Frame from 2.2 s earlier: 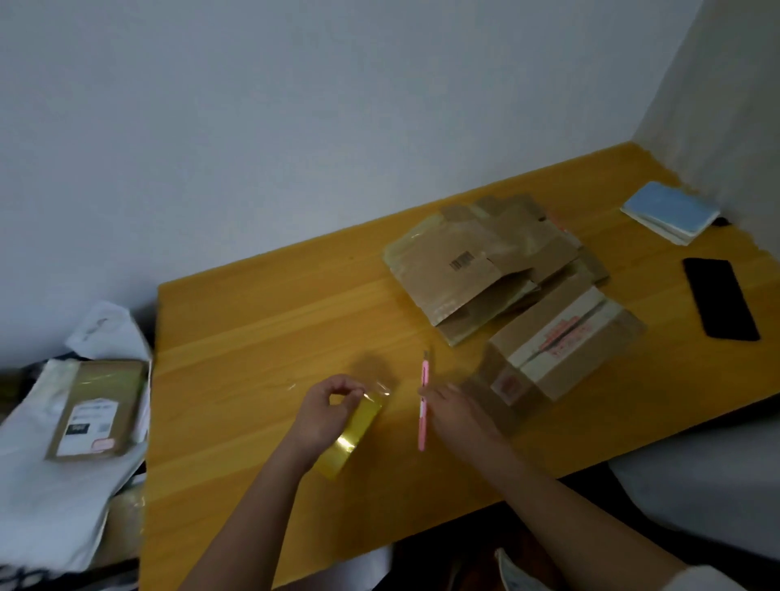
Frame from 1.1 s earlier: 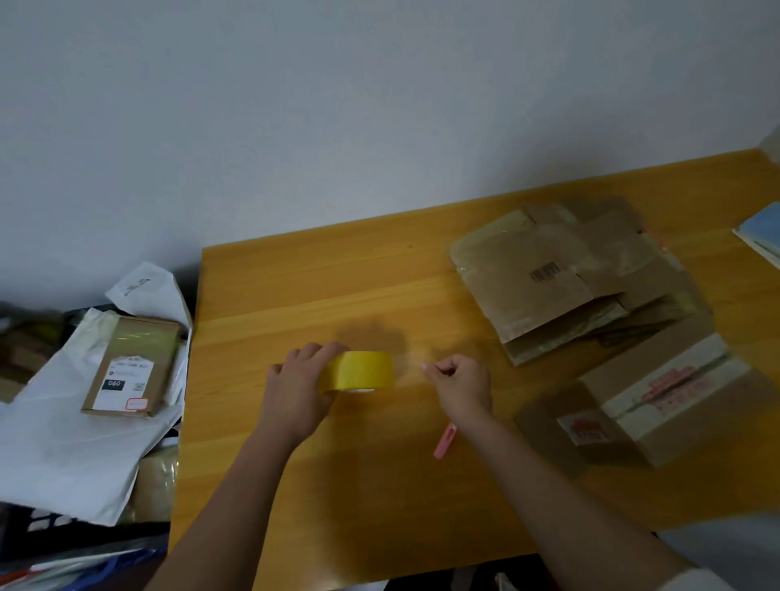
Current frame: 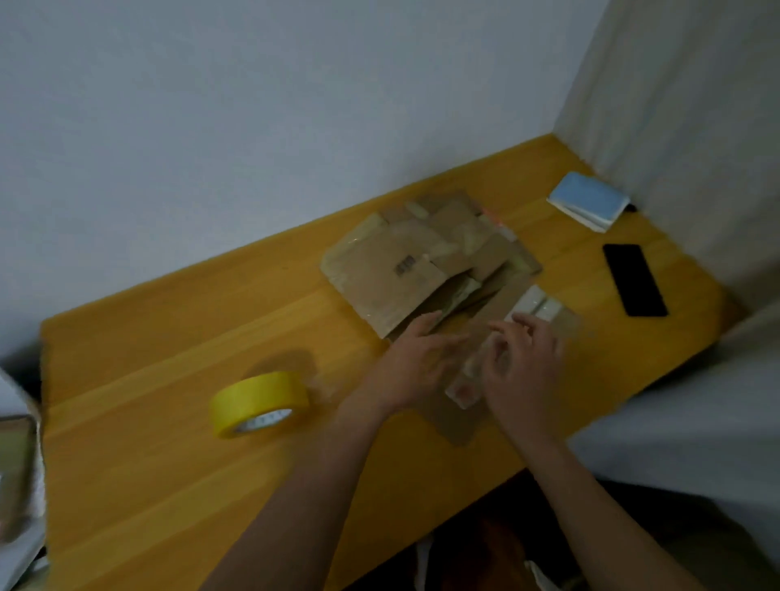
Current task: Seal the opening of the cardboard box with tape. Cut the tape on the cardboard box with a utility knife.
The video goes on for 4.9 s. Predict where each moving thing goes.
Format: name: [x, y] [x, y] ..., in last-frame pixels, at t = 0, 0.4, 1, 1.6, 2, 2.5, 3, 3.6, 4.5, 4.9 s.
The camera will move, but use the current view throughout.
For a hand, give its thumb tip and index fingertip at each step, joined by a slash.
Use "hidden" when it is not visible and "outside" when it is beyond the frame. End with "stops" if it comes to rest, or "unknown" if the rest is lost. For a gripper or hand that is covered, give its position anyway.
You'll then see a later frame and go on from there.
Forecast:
small cardboard box with white tape: [506, 347] [501, 356] [497, 355] [495, 347] [483, 353] [486, 354] [482, 354] [519, 329] [459, 326] [458, 326]
left hand: [448, 361]/[466, 335] [445, 378]/[490, 350] [461, 375]/[478, 350] [469, 327]/[464, 341] [470, 353]/[445, 318] [467, 355]/[446, 324] [472, 355]/[448, 322] [521, 321]/[490, 307] [459, 367]/[453, 335] [451, 383]/[458, 333]
right hand: [492, 338]/[489, 329] [469, 385]/[487, 347] [468, 390]/[486, 354] [533, 321]/[571, 298] [552, 328]/[541, 350] [559, 323]/[546, 336] [541, 322]/[544, 306] [556, 348]/[567, 343] [479, 363]/[493, 329] [488, 370]/[497, 325]

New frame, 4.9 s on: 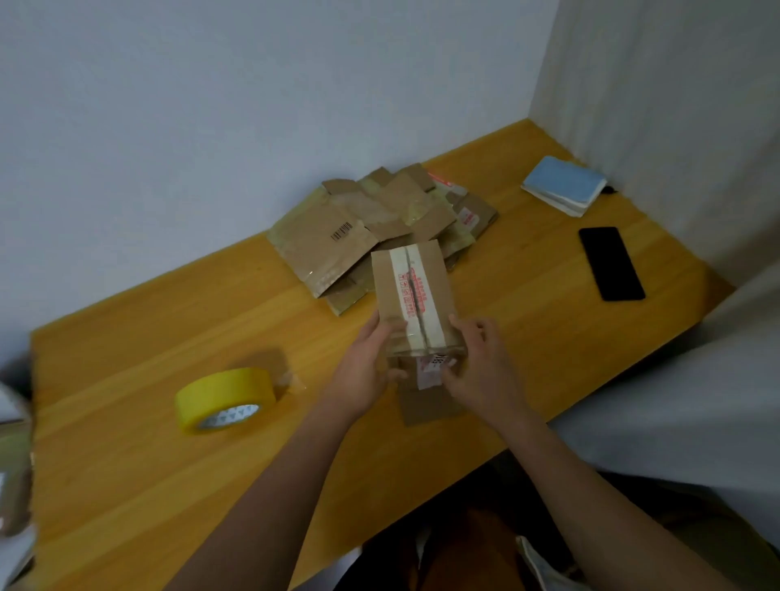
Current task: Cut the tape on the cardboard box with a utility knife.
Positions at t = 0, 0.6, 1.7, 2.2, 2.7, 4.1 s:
yellow tape roll: [225, 400] [240, 392] [234, 421] [300, 380] [344, 384] [334, 384]
left hand: [404, 373]/[408, 324] [239, 387]/[225, 365] [238, 401]/[229, 411] [313, 345]/[314, 348] [392, 343]/[376, 341] [389, 344]/[363, 339]
right hand: [441, 359]/[450, 314] [301, 378]/[290, 365] [272, 362]/[273, 345] [363, 312]/[359, 317] [464, 324]/[462, 327] [479, 316]/[476, 314]

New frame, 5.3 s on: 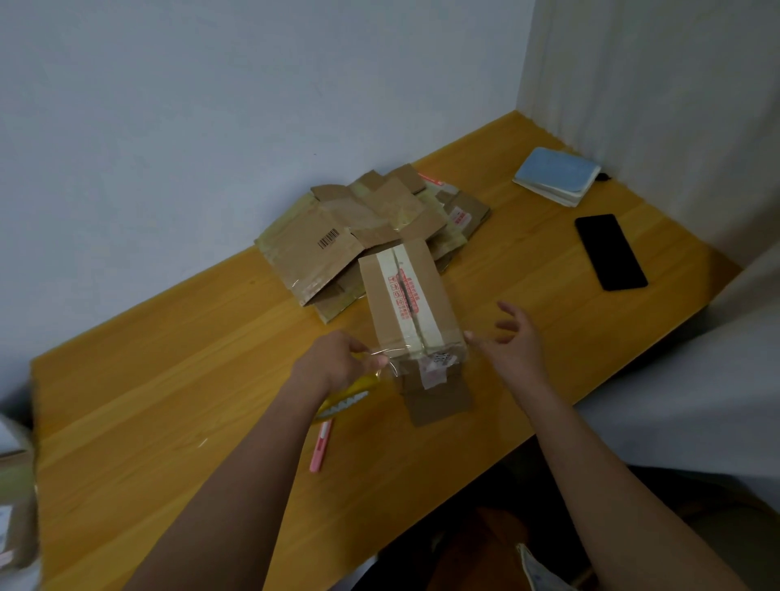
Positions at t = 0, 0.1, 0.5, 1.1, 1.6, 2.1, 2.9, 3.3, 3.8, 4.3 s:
yellow tape roll: [344, 394] [344, 395] [370, 399] [383, 407] [390, 397] [385, 395] [381, 398] [390, 393] [361, 418] [358, 424]
pink utility knife: [322, 444] [322, 444] [322, 444] [322, 444] [322, 444] [322, 444] [359, 345] [440, 340] [444, 339] [445, 325]
left hand: [387, 357]/[372, 356] [388, 356]/[373, 355] [412, 360]/[398, 362] [414, 369]/[413, 373] [414, 365]/[414, 362] [359, 375]/[363, 382] [364, 368]/[355, 369] [400, 369]/[388, 352] [388, 373]/[381, 365] [375, 365]/[381, 371]
right hand: [466, 330]/[488, 306] [482, 326]/[496, 309] [482, 315]/[485, 303] [450, 353]/[456, 315] [441, 348]/[441, 313] [418, 354]/[428, 317] [396, 343]/[393, 342] [435, 324]/[433, 307] [440, 324]/[429, 332] [446, 339]/[423, 328]

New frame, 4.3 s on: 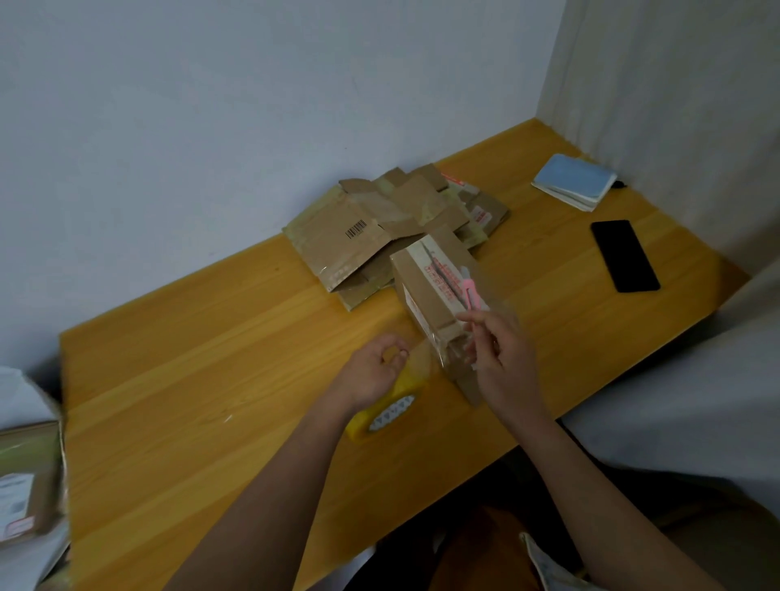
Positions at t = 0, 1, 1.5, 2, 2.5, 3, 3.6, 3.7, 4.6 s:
yellow tape roll: [386, 402] [381, 398] [325, 388] [296, 431] [254, 433] [202, 447] [207, 442] [206, 444] [242, 434]
pink utility knife: [478, 310] [479, 388] [452, 360] [361, 377] [306, 402] [310, 391] [346, 365] [345, 363] [516, 328]
left hand: [404, 347]/[410, 354] [403, 341]/[404, 346] [370, 351]/[376, 358] [320, 370]/[319, 382] [262, 471]/[241, 404] [224, 460]/[218, 412] [280, 414]/[280, 390] [281, 415]/[280, 391] [436, 335]/[427, 332]
right hand: [477, 323]/[455, 312] [451, 375]/[461, 381] [435, 348]/[430, 339] [327, 384]/[347, 380] [302, 405]/[305, 402] [299, 392]/[309, 389] [340, 373]/[351, 340] [338, 363]/[344, 347] [467, 325]/[503, 317]

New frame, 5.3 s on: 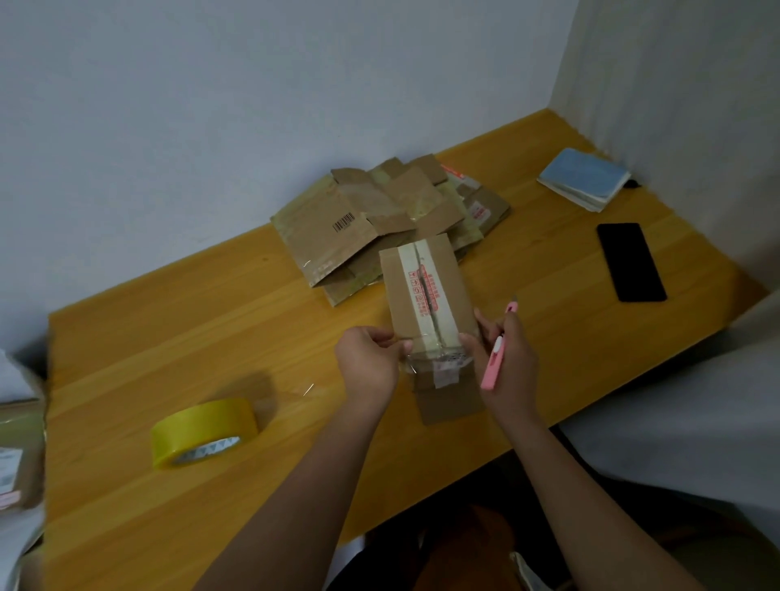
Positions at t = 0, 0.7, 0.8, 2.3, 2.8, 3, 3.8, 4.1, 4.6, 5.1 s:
small cardboard box with white tape: [430, 312] [431, 309] [430, 309] [430, 309] [430, 308] [428, 307] [431, 303] [416, 326] [406, 335] [411, 333]
pink utility knife: [498, 347] [491, 350] [493, 350] [496, 352] [486, 351] [476, 348] [489, 327] [495, 315] [505, 301] [460, 342]
left hand: [409, 340]/[396, 336] [426, 358]/[411, 326] [421, 357]/[409, 327] [408, 357]/[416, 336] [408, 355]/[414, 348] [427, 353]/[414, 340] [422, 329]/[405, 335] [415, 343]/[402, 363] [347, 286]/[332, 323] [363, 336]/[371, 343]
right hand: [462, 333]/[483, 334] [449, 354]/[471, 333] [452, 349]/[474, 332] [463, 337]/[453, 322] [464, 355]/[459, 317] [440, 355]/[453, 310] [456, 310]/[478, 316] [472, 301]/[479, 309] [473, 296]/[493, 291] [428, 342]/[453, 333]

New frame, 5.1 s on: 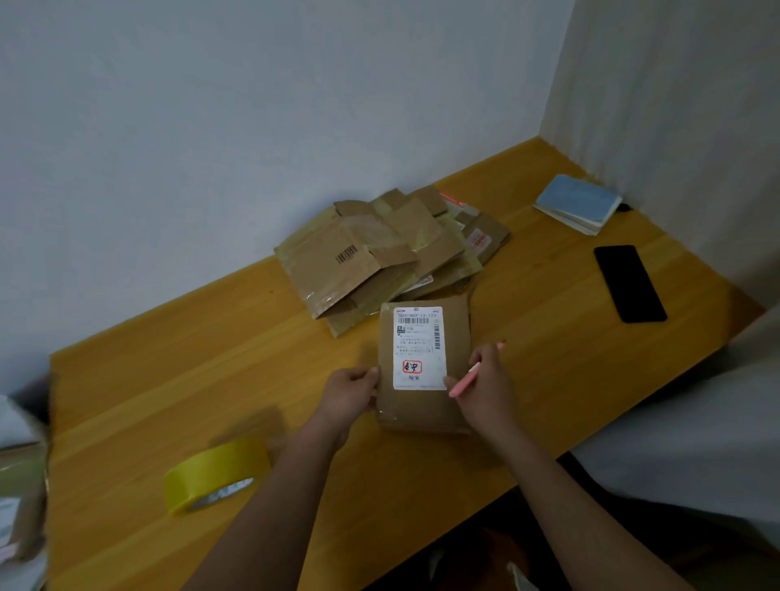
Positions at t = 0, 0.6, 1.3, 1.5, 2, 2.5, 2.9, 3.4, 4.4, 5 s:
yellow tape roll: [217, 475] [217, 475] [217, 475] [217, 475] [222, 473] [216, 471] [235, 483] [327, 432] [334, 444] [351, 425]
pink utility knife: [474, 372] [479, 364] [407, 350] [313, 411] [302, 425] [295, 419] [311, 403] [463, 368] [442, 385] [427, 391]
left hand: [377, 369]/[384, 375] [388, 370]/[384, 347] [281, 385]/[279, 379] [246, 446]/[232, 429] [241, 467]/[230, 440] [230, 464]/[218, 437] [239, 481]/[230, 481] [353, 418]/[344, 392] [366, 447]/[365, 383] [365, 444]/[387, 372]
right hand: [442, 373]/[467, 363] [440, 350]/[463, 354] [386, 340]/[386, 327] [297, 414]/[291, 414] [292, 416]/[297, 432] [276, 415]/[292, 431] [294, 387]/[299, 409] [431, 379]/[448, 372] [413, 406]/[429, 386] [408, 407]/[406, 382]

